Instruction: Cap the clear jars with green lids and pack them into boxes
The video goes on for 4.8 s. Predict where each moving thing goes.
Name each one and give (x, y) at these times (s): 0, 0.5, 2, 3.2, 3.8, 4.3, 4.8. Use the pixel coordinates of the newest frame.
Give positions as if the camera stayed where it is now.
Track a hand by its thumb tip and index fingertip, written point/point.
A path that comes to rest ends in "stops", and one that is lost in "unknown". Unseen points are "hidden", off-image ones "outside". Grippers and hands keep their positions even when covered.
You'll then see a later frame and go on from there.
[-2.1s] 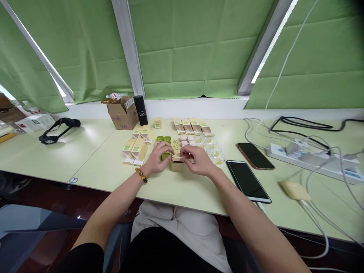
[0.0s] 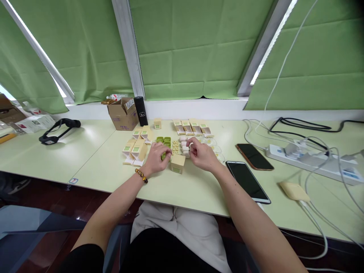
small yellow carton: (178, 164) (179, 163) (157, 125) stops
green lid: hidden hidden (166, 157) (166, 157) (166, 157) (166, 158) (173, 155)
left hand: (171, 154)/(171, 155) (178, 169)/(187, 154) (154, 129)/(160, 126) (156, 133)/(157, 132) (162, 131)/(164, 131) (165, 160)/(164, 162) (170, 159)/(168, 162)
right hand: (192, 155)/(187, 147) (192, 151)/(187, 144) (187, 152)/(182, 144) (185, 154)/(180, 146) (181, 161)/(178, 162) (175, 166)/(175, 168) (181, 158)/(180, 159)

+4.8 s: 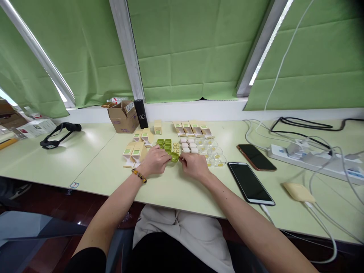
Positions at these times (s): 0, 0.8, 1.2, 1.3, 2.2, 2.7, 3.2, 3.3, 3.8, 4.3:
green lid: (174, 157) (183, 148) (180, 149) (180, 149) (170, 143) (171, 143) (176, 146) (177, 147) (179, 150) (179, 151)
small gold ring tab: hidden hidden hidden hidden hidden (177, 149) (187, 144) (187, 144) (184, 148) (181, 151)
left hand: (171, 162)/(170, 164) (179, 149)/(177, 153) (176, 154)/(181, 144) (176, 154)/(185, 147) (174, 149)/(168, 138) (175, 149)/(168, 138) (178, 152)/(175, 140) (178, 151)/(177, 140) (177, 151)/(179, 145) (177, 151)/(183, 146)
right hand: (183, 160)/(181, 161) (182, 152)/(184, 142) (179, 153)/(180, 142) (177, 154)/(180, 142) (183, 159)/(179, 160) (179, 154)/(177, 151) (189, 143)/(187, 143) (189, 144)/(187, 142) (184, 150)/(183, 147) (183, 152)/(179, 153)

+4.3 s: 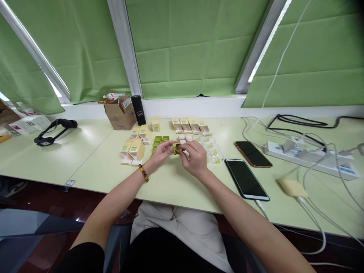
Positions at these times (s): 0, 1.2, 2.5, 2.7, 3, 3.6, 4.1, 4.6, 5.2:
left hand: (174, 148)/(180, 143) (175, 146)/(174, 141) (170, 142)/(169, 145) (166, 140)/(166, 140) (175, 151)/(174, 139) stops
right hand: (180, 149)/(177, 149) (177, 152)/(178, 140) (177, 150)/(179, 141) (180, 149)/(181, 139) (180, 150)/(178, 138) (179, 152)/(174, 147) (179, 151)/(173, 146) (180, 152)/(173, 148) (179, 152)/(173, 144)

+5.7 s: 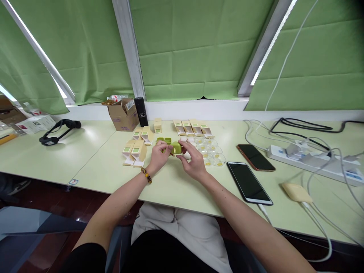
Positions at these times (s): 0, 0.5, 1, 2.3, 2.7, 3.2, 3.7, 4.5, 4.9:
green lid: (177, 149) (181, 146) (169, 140) (170, 142) (172, 144) (173, 143) (176, 146) (178, 147) (178, 147)
white egg-shaped insert: hidden hidden (187, 155) (187, 142) (185, 146) (185, 144) (183, 146) stops
left hand: (173, 145)/(172, 153) (178, 152)/(177, 140) (171, 144)/(170, 136) (169, 144)/(172, 139) (171, 145)/(174, 141) (172, 144)/(172, 137) (178, 148)/(175, 141) (181, 152)/(177, 143) (182, 155)/(179, 140)
right hand: (178, 154)/(177, 142) (179, 151)/(182, 142) (190, 148)/(188, 144) (190, 144)/(185, 141) (183, 150)/(185, 142) (182, 147)/(184, 139) (182, 146)/(181, 142) (181, 147)/(180, 147) (181, 147)/(179, 144)

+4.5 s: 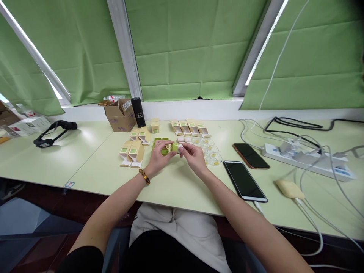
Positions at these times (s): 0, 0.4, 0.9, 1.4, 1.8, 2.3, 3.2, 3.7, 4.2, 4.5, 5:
green lid: (175, 147) (175, 147) (174, 147) (167, 146) (172, 146) stops
white egg-shaped insert: (180, 148) (180, 148) (176, 147) (172, 145) (176, 150) stops
left hand: (178, 152)/(174, 143) (179, 155)/(176, 140) (177, 155)/(176, 140) (171, 146)/(172, 141) (176, 150)/(179, 147) (175, 151)/(177, 144) (175, 149)/(175, 144) (175, 149)/(177, 144) (178, 150)/(177, 145) (177, 150)/(177, 145) (174, 147)/(178, 147)
right hand: (178, 147)/(177, 147) (178, 147)/(176, 144) (177, 147)/(176, 146) (172, 153)/(175, 144) (176, 153)/(173, 145) stops

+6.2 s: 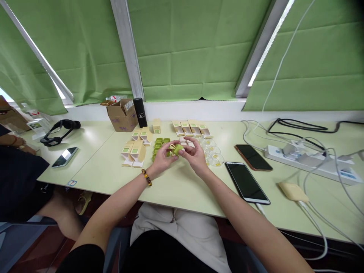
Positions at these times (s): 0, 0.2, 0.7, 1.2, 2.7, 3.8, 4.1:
green lid: (177, 149) (176, 146) (167, 142) (167, 142) (164, 142) (168, 142) (172, 145)
small gold ring tab: (172, 147) (170, 145) hidden hidden hidden (164, 140) (168, 142)
white egg-shaped insert: (180, 149) (180, 149) (172, 142) (172, 142) (169, 142) (172, 144) (176, 148)
clear jar: hidden hidden (203, 161) (200, 165) (191, 145) (180, 150) (179, 152)
left hand: (181, 156)/(179, 142) (179, 153)/(177, 142) (170, 143)/(172, 142) (169, 143)/(171, 142) (167, 142)/(169, 142) (171, 148)/(169, 137) (175, 151)/(173, 139)
right hand: (179, 150)/(184, 139) (187, 143)/(184, 141) (204, 152)/(203, 153) (203, 163)/(202, 165) (194, 141)/(188, 143) (178, 148)/(179, 143) (179, 147)/(178, 145)

